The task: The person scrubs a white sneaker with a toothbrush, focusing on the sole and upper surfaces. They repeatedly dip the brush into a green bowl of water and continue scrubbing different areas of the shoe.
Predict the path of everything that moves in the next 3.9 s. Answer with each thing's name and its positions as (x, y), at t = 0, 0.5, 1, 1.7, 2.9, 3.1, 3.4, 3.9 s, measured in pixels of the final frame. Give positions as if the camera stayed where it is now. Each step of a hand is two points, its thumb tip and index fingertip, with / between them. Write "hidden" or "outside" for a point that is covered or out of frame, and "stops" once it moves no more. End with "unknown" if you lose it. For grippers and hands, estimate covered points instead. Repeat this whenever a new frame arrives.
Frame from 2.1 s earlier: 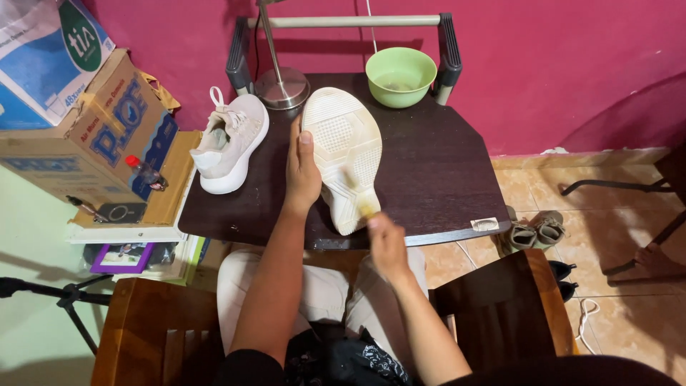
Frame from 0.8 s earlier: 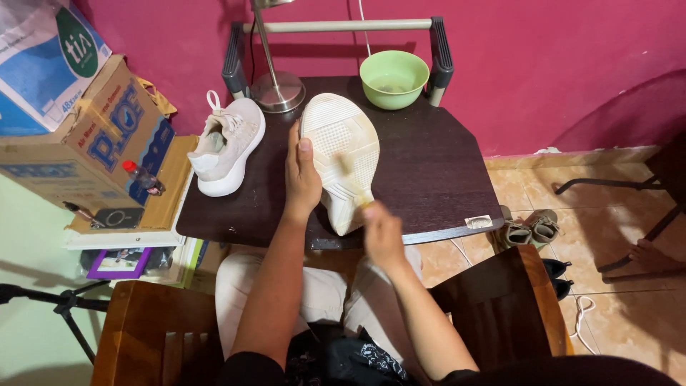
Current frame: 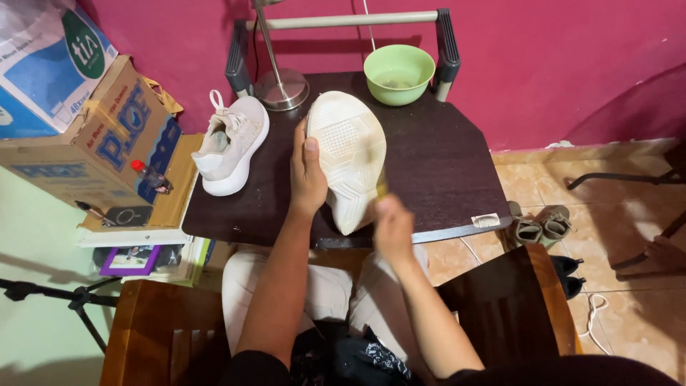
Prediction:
yellow toothbrush: (376, 172) (336, 192) (364, 170) (373, 161) (352, 180) (353, 173) (334, 177) (357, 172)
left hand: (305, 139)/(312, 112) (300, 142)/(307, 115) (296, 148)/(307, 118) (289, 156)/(306, 121) (294, 168)/(304, 131) (300, 165)/(308, 130) (292, 161)/(307, 125) (280, 150)/(298, 116)
right hand: (387, 204)/(377, 212) (356, 215)/(355, 231) (379, 197)/(370, 207) (383, 191)/(371, 203) (366, 200)/(359, 218) (370, 194)/(357, 205) (358, 206)/(356, 220) (373, 200)/(367, 211)

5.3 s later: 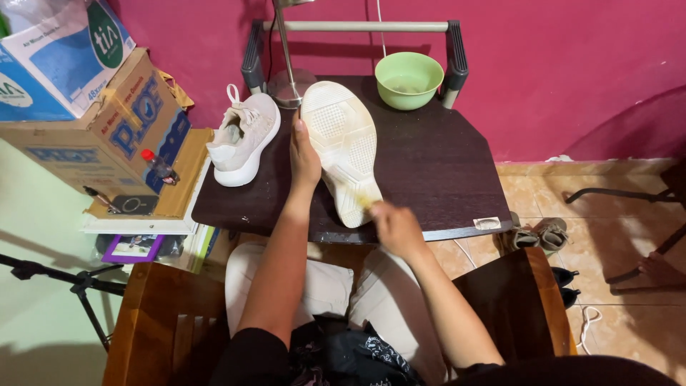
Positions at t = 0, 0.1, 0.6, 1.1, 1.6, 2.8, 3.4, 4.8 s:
white sneaker: (342, 150) (342, 150) (358, 145) (361, 146) (363, 144) (345, 146) (312, 161) (298, 207)
yellow toothbrush: (364, 200) (373, 182) (384, 171) (373, 209) (386, 220) (407, 153) (386, 172) (358, 225)
left hand: (296, 124)/(301, 103) (299, 122)/(302, 101) (320, 107)/(326, 91) (325, 107)/(335, 90) (326, 107)/(337, 90) (314, 119)/(312, 105) (278, 146)/(260, 135) (288, 217)/(237, 222)
right hand: (372, 209)/(369, 213) (391, 204)/(388, 206) (411, 188)/(410, 194) (400, 209)/(400, 218) (410, 217)/(416, 220) (410, 183)/(429, 192) (355, 220)/(380, 208) (359, 261)/(363, 231)

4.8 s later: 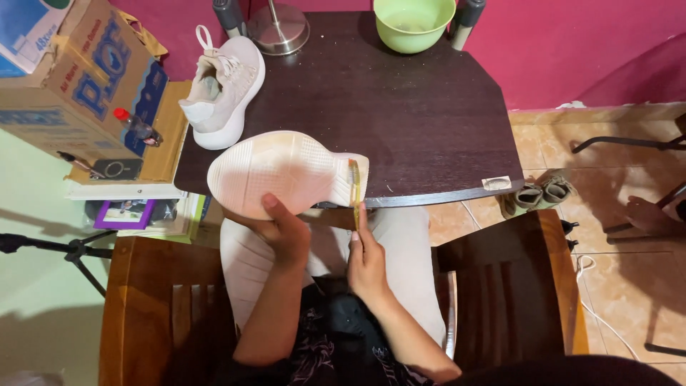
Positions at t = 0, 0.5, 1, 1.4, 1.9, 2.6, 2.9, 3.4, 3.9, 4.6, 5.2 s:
white sneaker: (287, 176) (284, 177) (285, 181) (288, 181) (286, 180) (286, 186) (287, 183) (287, 176) (288, 162) (293, 153) (293, 165)
yellow toothbrush: (356, 193) (357, 195) (353, 194) (359, 195) (353, 189) (358, 200) (361, 202) (359, 199) (349, 203) (335, 205) (391, 184)
left hand: (277, 188)/(219, 196) (276, 191)/(217, 201) (273, 195)/(219, 200) (279, 193)/(221, 202) (272, 197)/(225, 195) (276, 200)/(221, 208) (273, 198)/(218, 207) (277, 189)/(220, 196) (277, 180)/(231, 182) (275, 166)/(225, 160) (272, 184)/(226, 158)
right hand: (357, 232)/(362, 199) (358, 236)/(362, 208) (355, 236)/(357, 208) (360, 233)/(361, 204) (355, 230)/(358, 202) (359, 241)/(361, 211) (364, 241)/(366, 212) (360, 239)/(365, 211) (351, 240)/(358, 211) (338, 246)/(343, 213) (393, 229)/(397, 198)

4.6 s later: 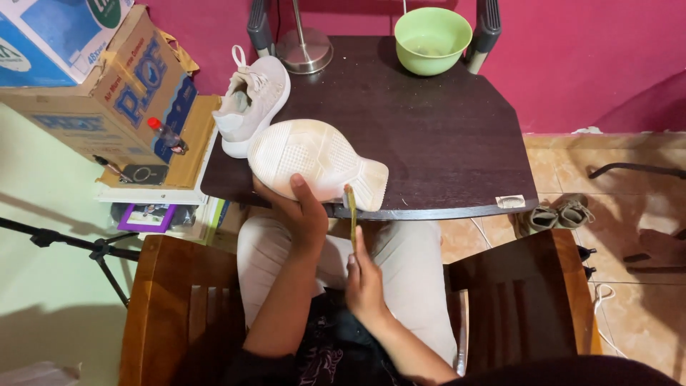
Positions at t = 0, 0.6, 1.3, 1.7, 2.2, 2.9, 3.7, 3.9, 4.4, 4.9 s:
white sneaker: (316, 163) (314, 176) (313, 217) (316, 204) (312, 199) (326, 193) (353, 181) (352, 183) (326, 198) (353, 177)
yellow toothbrush: (352, 216) (405, 198) (401, 213) (382, 225) (362, 216) (393, 195) (361, 238) (331, 255) (405, 181) (452, 191)
left hand: (299, 174)/(254, 167) (294, 192)/(252, 167) (267, 236)/(254, 228) (275, 231)/(258, 230) (276, 220)/(274, 231) (287, 228)/(270, 218) (314, 221)/(303, 214) (317, 228)/(303, 217) (281, 232)/(271, 229) (301, 175)/(298, 165)
right hand: (352, 255)/(359, 223) (406, 242)/(411, 212) (402, 253)/(404, 223) (383, 265)/(384, 243) (377, 259)/(369, 234) (401, 238)/(400, 211) (375, 281)/(369, 267) (349, 294)/(346, 268) (412, 225)/(410, 197) (445, 225)/(456, 201)

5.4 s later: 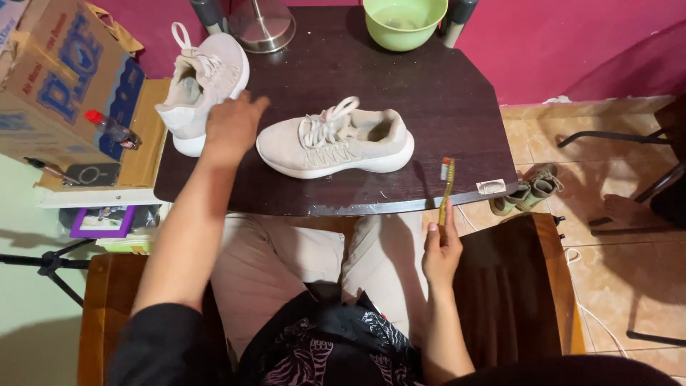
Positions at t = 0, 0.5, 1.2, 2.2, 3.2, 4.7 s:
white sneaker: (336, 143) (333, 141) (334, 167) (297, 194) (283, 199) (266, 216)
yellow toothbrush: (446, 190) (454, 190) (393, 218) (342, 242) (297, 249) (363, 180)
left hand: (251, 115)/(263, 107) (411, 135)/(409, 97) (350, 176)/(356, 136) (256, 238)/(237, 169) (212, 242)/(190, 173) (187, 255)/(171, 168)
right hand: (434, 226)/(450, 202) (444, 227)/(458, 207) (409, 248)/(401, 240) (362, 271)/(354, 252) (333, 277)/(317, 263) (379, 212)/(373, 191)

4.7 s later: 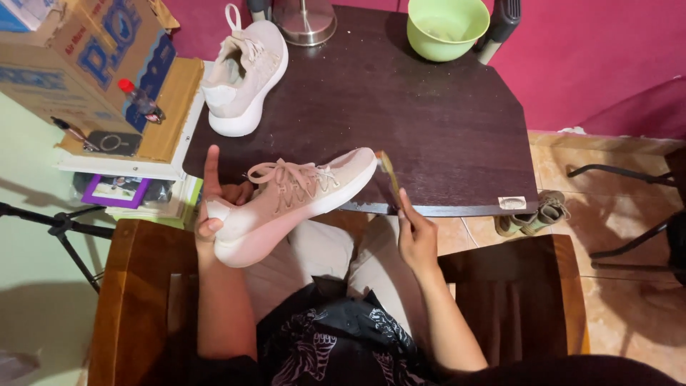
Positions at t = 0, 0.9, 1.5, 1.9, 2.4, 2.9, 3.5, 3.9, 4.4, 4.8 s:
white sneaker: (292, 204) (341, 142) (341, 131) (336, 133) (329, 138) (334, 130) (344, 145) (348, 143) (347, 140) (348, 148)
yellow toothbrush: (391, 180) (457, 181) (410, 122) (432, 92) (470, 18) outside (468, 13) (474, 14) (406, 128) (413, 138)
left hand: (222, 229)/(216, 144) (298, 171)/(319, 125) (345, 152)/(329, 95) (342, 149)/(332, 102) (339, 154)/(329, 115) (343, 155)/(336, 123) (374, 183)/(364, 146) (362, 178)/(365, 154) (356, 167)/(359, 142) (359, 184)/(363, 156)
right hand: (402, 214)/(400, 192) (458, 215)/(462, 192) (428, 157)/(415, 134) (442, 131)/(438, 102) (476, 34)/(475, 37) (479, 20)/(469, 2) (477, 52)/(474, 25) (477, 46)/(480, 27) (425, 171)/(416, 143) (425, 174)/(417, 143)

